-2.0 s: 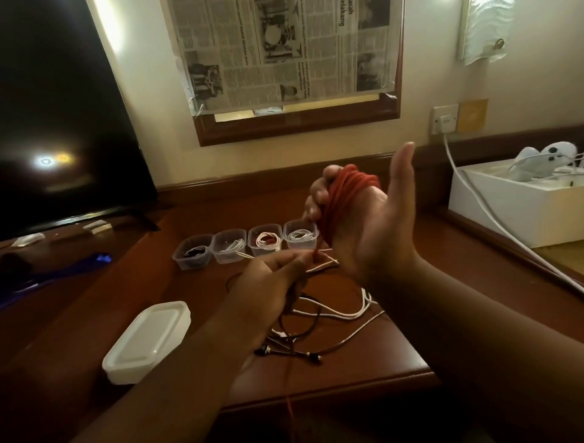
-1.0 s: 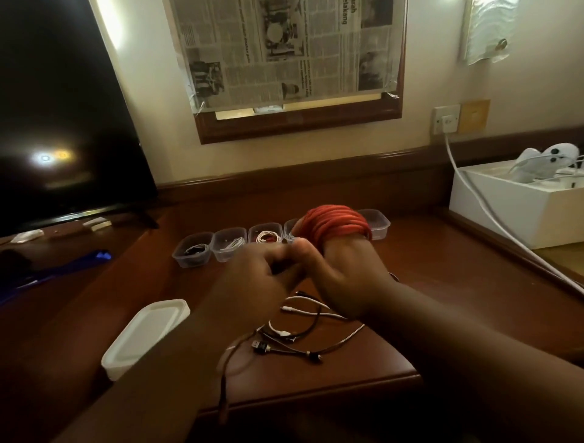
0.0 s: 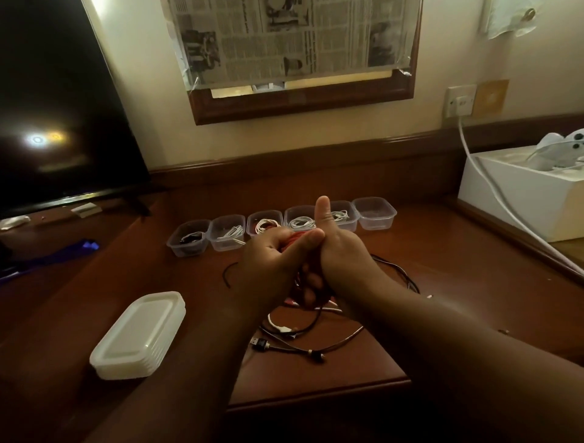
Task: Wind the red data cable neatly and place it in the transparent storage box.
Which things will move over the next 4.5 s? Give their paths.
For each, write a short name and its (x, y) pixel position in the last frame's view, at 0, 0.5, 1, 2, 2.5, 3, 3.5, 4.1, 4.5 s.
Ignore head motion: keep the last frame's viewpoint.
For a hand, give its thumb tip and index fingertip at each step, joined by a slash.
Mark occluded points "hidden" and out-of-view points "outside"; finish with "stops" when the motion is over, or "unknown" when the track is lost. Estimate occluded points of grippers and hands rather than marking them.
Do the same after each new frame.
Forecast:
red data cable: (294, 239) (303, 235) (314, 244) (327, 242) (326, 238) (320, 240) (317, 242) (328, 236) (330, 237)
left hand: (324, 231)/(312, 252) (293, 199)/(305, 219) (317, 236)/(316, 234) (304, 230)/(310, 226) (310, 238)/(325, 234) (329, 248)/(323, 227) (321, 245)/(314, 224) (327, 242)/(318, 229) (326, 249)/(323, 238)
right hand: (320, 196)/(301, 263) (304, 213)/(294, 222) (324, 225)/(319, 232) (333, 217)/(337, 223) (335, 216)/(335, 221) (326, 223)/(327, 228) (321, 229)/(321, 233) (330, 219)/(331, 224) (334, 218)/(335, 222)

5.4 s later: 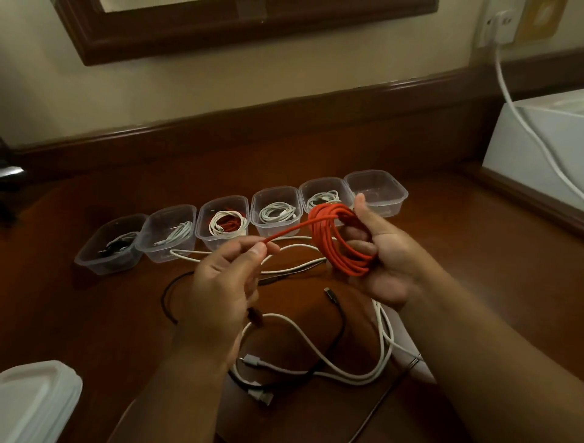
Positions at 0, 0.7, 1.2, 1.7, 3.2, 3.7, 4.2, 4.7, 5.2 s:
red data cable: (338, 239) (306, 246) (300, 246) (285, 255) (311, 241) (324, 242) (303, 243) (301, 254) (295, 267)
left hand: (260, 248)/(281, 252) (308, 265)/(319, 252) (310, 268)/(329, 264) (308, 280)/(311, 258) (292, 273)/(295, 252) (300, 274)/(308, 269) (276, 259)/(278, 251) (291, 264)/(279, 242) (284, 272)/(276, 247)
right hand: (357, 194)/(344, 221) (330, 215)/(306, 226) (313, 223)/(309, 233) (291, 242)/(296, 252) (314, 224)/(321, 229) (330, 213)/(325, 228) (321, 224)/(299, 239) (308, 237)/(299, 258) (304, 254)/(303, 239)

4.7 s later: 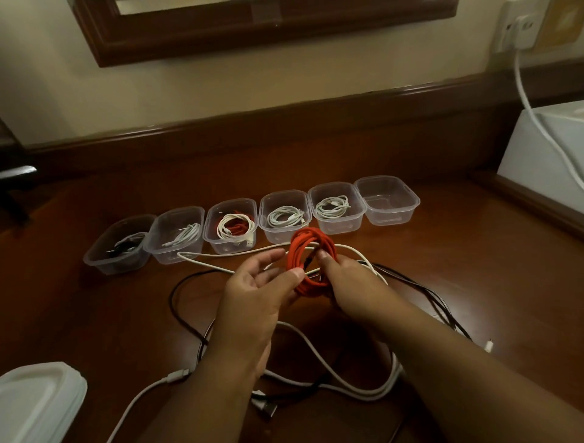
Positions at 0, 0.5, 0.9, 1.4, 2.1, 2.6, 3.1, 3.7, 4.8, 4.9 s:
red data cable: (310, 261) (303, 275) (303, 274) (311, 281) (303, 308) (301, 299) (299, 300) (305, 284) (301, 285) (305, 280)
left hand: (301, 272)/(289, 248) (293, 279)/(285, 253) (285, 269)/(291, 254) (290, 287)/(295, 270) (285, 290)/(290, 305) (281, 280)/(293, 286) (292, 275)/(294, 284) (297, 266)/(295, 285) (292, 268)/(293, 252) (308, 272)/(302, 251)
right hand: (318, 244)/(308, 265) (314, 261)/(313, 247) (306, 258)/(304, 262) (309, 262)/(315, 271) (295, 287)/(285, 277) (295, 280)/(275, 261) (297, 276)/(282, 267) (300, 272)/(297, 269) (304, 264)/(301, 262) (311, 259)/(309, 257)

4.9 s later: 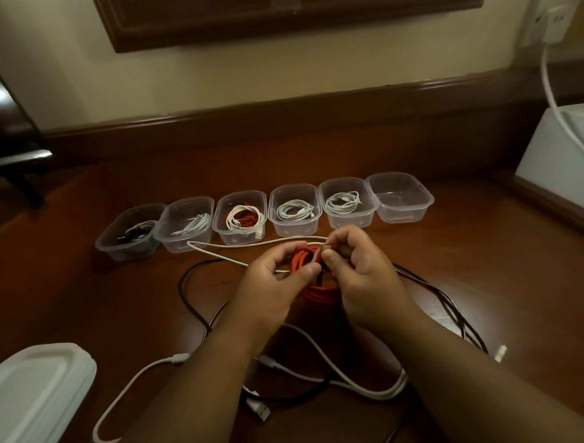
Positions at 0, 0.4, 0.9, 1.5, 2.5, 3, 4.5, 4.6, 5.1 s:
red data cable: (315, 274) (310, 274) (308, 302) (314, 302) (315, 306) (318, 302) (303, 269) (299, 270) (316, 334)
left hand: (319, 266)/(313, 245) (316, 276)/(300, 253) (300, 290)/(295, 288) (304, 284)/(306, 279) (292, 285)/(310, 280) (299, 284)/(305, 287) (271, 269)/(274, 268) (268, 276)/(272, 274) (275, 338)/(276, 345)
right hand: (322, 253)/(320, 251) (311, 262)/(309, 257) (305, 272)/(300, 267) (308, 278)/(314, 275) (306, 282)/(323, 290) (303, 291)/(321, 276) (280, 290)/(290, 247) (279, 291)/(286, 248) (292, 361)/(299, 302)

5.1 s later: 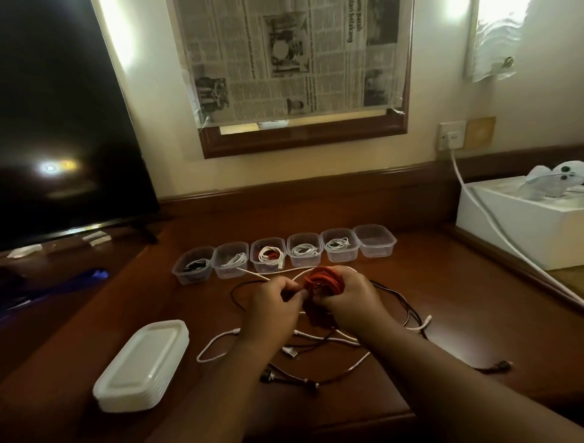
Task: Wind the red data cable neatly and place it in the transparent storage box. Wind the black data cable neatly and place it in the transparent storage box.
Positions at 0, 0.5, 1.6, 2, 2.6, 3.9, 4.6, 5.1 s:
red data cable: (321, 289) (322, 296) (370, 236) (375, 236) (373, 240) stops
black data cable: (398, 296) (398, 296) (398, 296) (398, 296) (398, 296) (395, 270) (375, 256) (373, 202)
left hand: (304, 288)/(304, 290) (290, 287)/(296, 294) (358, 222)/(357, 226) (367, 219)/(363, 224) (378, 242)/(376, 246) (391, 325)/(386, 309) (349, 245)/(358, 247) (325, 248)/(324, 248)
right hand: (311, 298)/(313, 274) (315, 288)/(318, 274) (384, 252)/(387, 260) (378, 266)/(381, 255) (381, 265)/(381, 264) (425, 250)/(424, 272) (375, 262)/(383, 240) (405, 175)/(398, 181)

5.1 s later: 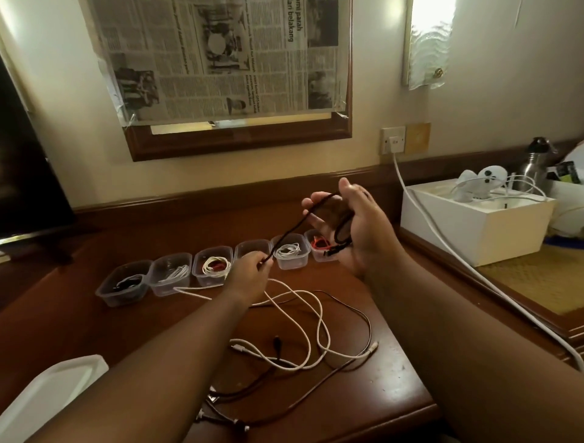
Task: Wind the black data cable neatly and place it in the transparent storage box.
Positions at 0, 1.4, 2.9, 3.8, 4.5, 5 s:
black data cable: (315, 208) (273, 228) (231, 299) (260, 296) (279, 298) (257, 334)
left hand: (269, 258)/(269, 257) (245, 173)/(247, 174) (203, 221)/(198, 228) (240, 345)/(251, 359) (254, 347)/(260, 363) (250, 341)/(262, 346)
right hand: (340, 183)/(332, 189) (275, 265)/(283, 262) (197, 365)/(204, 366) (255, 326)/(251, 327) (260, 321)/(269, 341) (295, 250)/(247, 299)

